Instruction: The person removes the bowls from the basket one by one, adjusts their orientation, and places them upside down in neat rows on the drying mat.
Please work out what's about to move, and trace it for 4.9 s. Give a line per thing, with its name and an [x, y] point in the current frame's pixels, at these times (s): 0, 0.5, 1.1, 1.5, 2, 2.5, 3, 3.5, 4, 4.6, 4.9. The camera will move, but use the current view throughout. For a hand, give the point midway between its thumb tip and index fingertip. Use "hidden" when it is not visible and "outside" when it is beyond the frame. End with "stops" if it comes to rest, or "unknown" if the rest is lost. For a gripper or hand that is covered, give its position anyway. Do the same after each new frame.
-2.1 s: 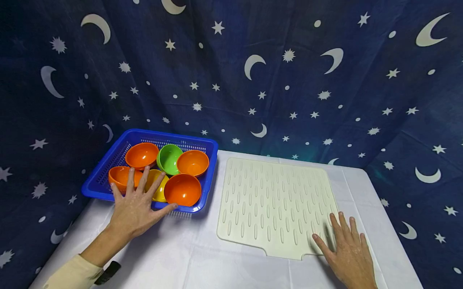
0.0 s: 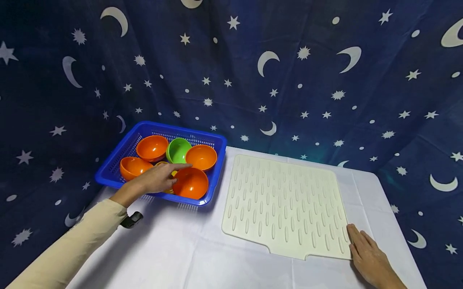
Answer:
dark orange plastic bowl: [191, 183] [191, 183] [189, 181] [193, 182] [196, 181] [194, 177] [194, 175] [196, 168] [203, 165] [216, 166] [227, 171]
left hand: [184, 173] [184, 170] [185, 176] [191, 180] [197, 181] [192, 180] [193, 175] [195, 168] [203, 164] [216, 166] [226, 170]

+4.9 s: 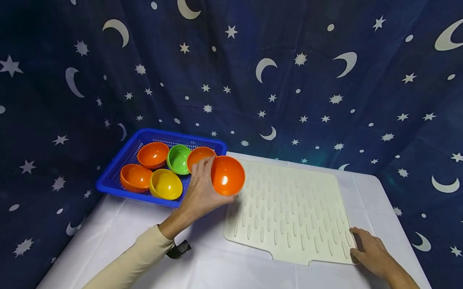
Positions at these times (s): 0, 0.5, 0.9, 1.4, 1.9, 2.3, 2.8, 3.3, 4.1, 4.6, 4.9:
dark orange plastic bowl: [227, 176] [245, 184] [261, 188] [284, 199] [294, 203] [301, 204] [315, 190] [317, 182] [320, 187] stops
left hand: [227, 175] [246, 183] [263, 187] [285, 200] [296, 202] [298, 206] [311, 201] [314, 194] [314, 205] [318, 209] [319, 211]

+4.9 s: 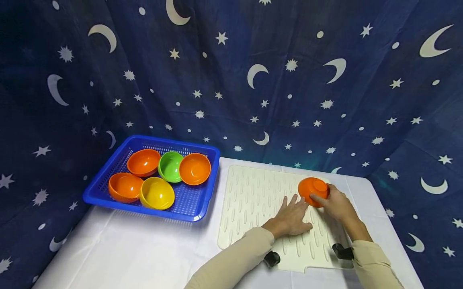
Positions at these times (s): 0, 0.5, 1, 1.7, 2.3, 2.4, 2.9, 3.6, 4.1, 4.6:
left hand: [313, 215] [316, 216] [319, 220] [315, 220] [314, 212] [314, 211] [309, 210] [290, 211] [266, 200] [247, 190]
right hand: [322, 191] [324, 192] [325, 192] [325, 193] [331, 196] [335, 202] [344, 223] [346, 226] stops

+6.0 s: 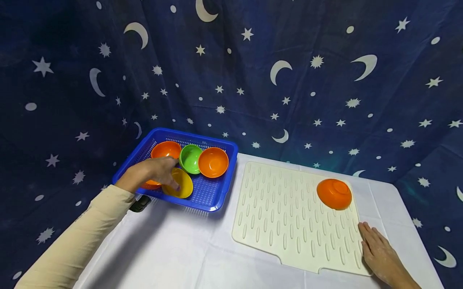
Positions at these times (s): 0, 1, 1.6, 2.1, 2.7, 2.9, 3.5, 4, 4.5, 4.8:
yellow plastic bowl: [179, 184] [181, 181] [180, 179] [188, 175] [212, 176] [223, 179] [254, 199] [270, 209] [281, 193] [288, 189]
left hand: [180, 180] [181, 174] [177, 174] [186, 175] [210, 179] [221, 183] [252, 204] [265, 214] [285, 206] [287, 202]
right hand: [365, 233] [366, 232] [366, 232] [365, 233] [328, 221] [308, 224] [281, 212] [279, 206] [294, 197] [301, 193]

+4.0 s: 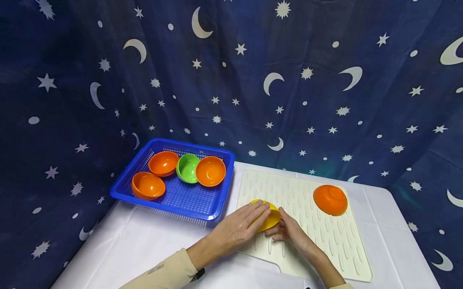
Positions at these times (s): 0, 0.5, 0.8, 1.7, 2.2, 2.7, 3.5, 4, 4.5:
yellow plastic bowl: [266, 215] [277, 199] [283, 195] [291, 191] stops
left hand: [262, 220] [281, 212] [283, 208] [286, 197] [285, 196] [286, 201] [284, 202] [276, 203] [261, 196]
right hand: [276, 212] [290, 203] [297, 199] [304, 197] [305, 198] [307, 199] [337, 233] [364, 245] [366, 245]

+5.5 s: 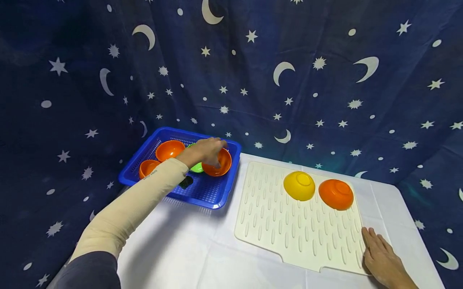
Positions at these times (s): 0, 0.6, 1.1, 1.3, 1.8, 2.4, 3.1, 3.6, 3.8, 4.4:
light orange plastic bowl: [218, 163] [218, 162] [220, 163] [220, 162] [219, 161] [217, 158] [219, 158] [234, 164] [238, 167] [266, 192]
left hand: [225, 158] [217, 161] [216, 164] [216, 164] [215, 163] [214, 158] [216, 159] [230, 166] [236, 169] [263, 194]
right hand: [369, 238] [369, 238] [368, 238] [369, 237] [369, 238] [370, 237] [370, 238] [376, 230] [361, 224] [291, 209]

